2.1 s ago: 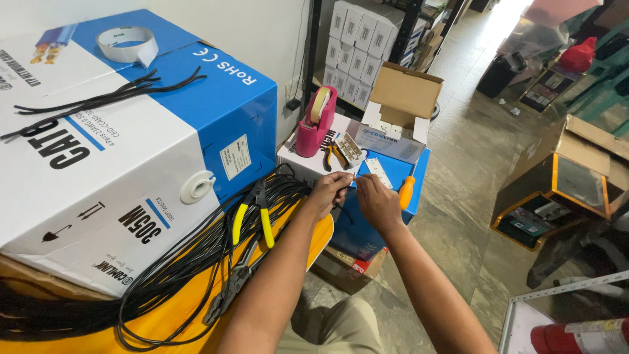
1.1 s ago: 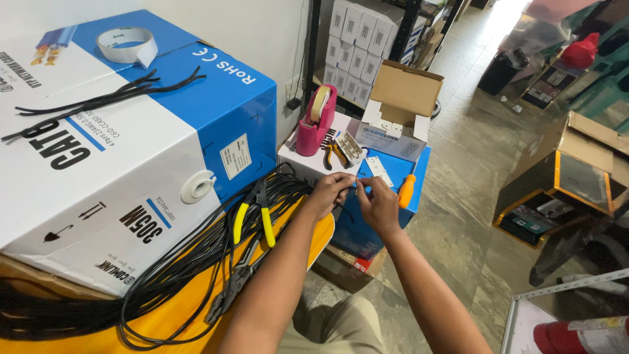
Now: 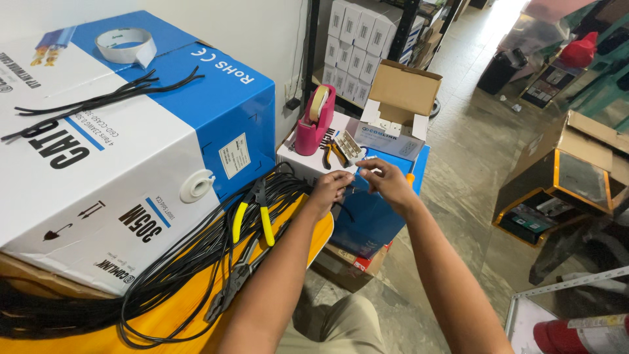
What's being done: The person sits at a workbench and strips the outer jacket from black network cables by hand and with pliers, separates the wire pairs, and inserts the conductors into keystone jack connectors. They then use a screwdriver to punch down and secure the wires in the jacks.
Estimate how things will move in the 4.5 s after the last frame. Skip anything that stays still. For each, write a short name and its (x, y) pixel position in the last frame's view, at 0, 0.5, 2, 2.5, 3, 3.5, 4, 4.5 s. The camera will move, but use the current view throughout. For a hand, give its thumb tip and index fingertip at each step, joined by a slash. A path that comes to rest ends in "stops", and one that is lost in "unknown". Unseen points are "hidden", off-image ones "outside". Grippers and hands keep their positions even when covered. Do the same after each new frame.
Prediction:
left hand: (351, 178)/(353, 179) (355, 181)/(356, 179) (358, 182)/(356, 180) (350, 176)/(354, 180) (362, 185)/(359, 183) (351, 177)/(354, 178) (344, 169)/(349, 168) (340, 166)/(344, 170)
right hand: (362, 172)/(359, 170) (359, 174)/(363, 179) (358, 173)/(363, 178) (359, 173)/(356, 172) (365, 178)/(367, 182) (363, 180)/(359, 174) (392, 170)/(393, 166) (370, 175)/(368, 173)

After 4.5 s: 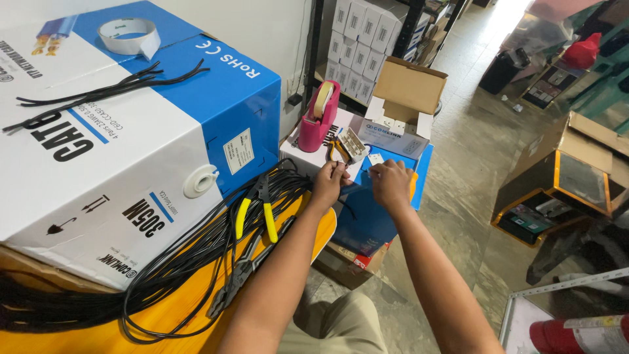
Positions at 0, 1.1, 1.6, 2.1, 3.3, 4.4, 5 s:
left hand: (343, 163)/(347, 168) (352, 169)/(354, 167) (350, 170)/(352, 168) (354, 172)/(354, 170) (360, 183)/(362, 184) (359, 177)/(361, 178) (348, 166)/(350, 167)
right hand: (373, 173)/(371, 171) (388, 159)/(386, 158) (363, 172)/(365, 169) (360, 171)/(359, 168) (364, 184)/(365, 182) (363, 179)/(364, 180) (351, 161)/(366, 140)

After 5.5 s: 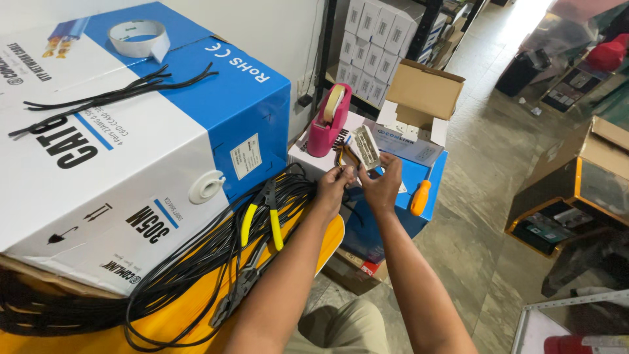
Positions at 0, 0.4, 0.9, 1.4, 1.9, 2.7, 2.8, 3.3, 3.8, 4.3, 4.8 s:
left hand: (351, 167)/(354, 168) (349, 169)/(354, 169) (349, 168)/(351, 169) (351, 168)/(355, 171) (363, 179)/(367, 180) (367, 184)/(371, 182) (369, 186)/(372, 181) (375, 190)/(375, 183) (372, 184)/(375, 189) stops
right hand: (360, 164)/(381, 156) (355, 169)/(373, 165) (356, 171)/(372, 162) (358, 166)/(375, 159) (372, 184)/(369, 176) (380, 194)/(378, 186) (380, 193)/(379, 186) (382, 195)/(382, 189) (382, 196)/(382, 190) (377, 198)/(382, 195) (377, 192)/(381, 189)

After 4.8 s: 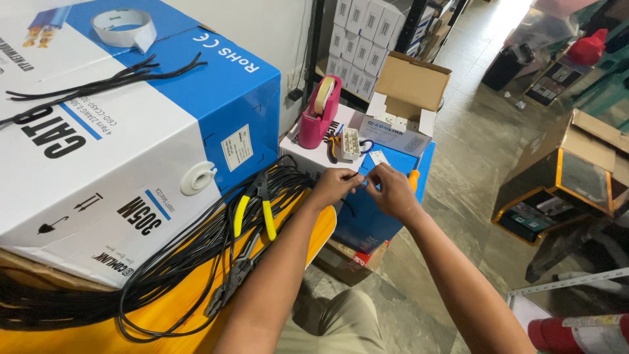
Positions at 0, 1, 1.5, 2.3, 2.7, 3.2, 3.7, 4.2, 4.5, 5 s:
right hand: (367, 183)/(371, 180) (376, 183)/(377, 175) (369, 188)/(371, 183) (370, 191)/(371, 187) (370, 185)/(370, 182) (369, 189)/(371, 183) (364, 177)/(365, 182) (365, 187)/(366, 180) (364, 188)/(367, 182) (390, 168)/(386, 169)

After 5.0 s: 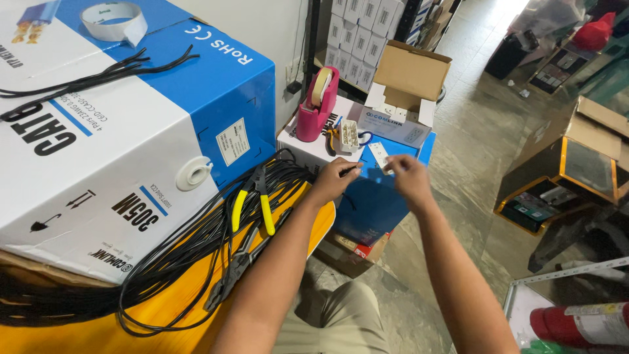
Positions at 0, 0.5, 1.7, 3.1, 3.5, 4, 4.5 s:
right hand: (390, 160)/(387, 161) (384, 159)/(384, 155) (377, 159)/(383, 160) (360, 159)/(360, 161) (363, 163)/(360, 165) (363, 167)/(362, 160) (364, 168)/(360, 166)

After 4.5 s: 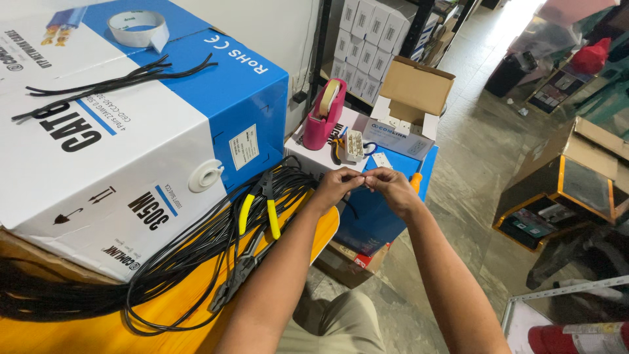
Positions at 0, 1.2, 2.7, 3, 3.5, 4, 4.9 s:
right hand: (367, 179)/(363, 176) (367, 187)/(368, 182) (367, 183)/(371, 188) (374, 182)/(370, 177) stops

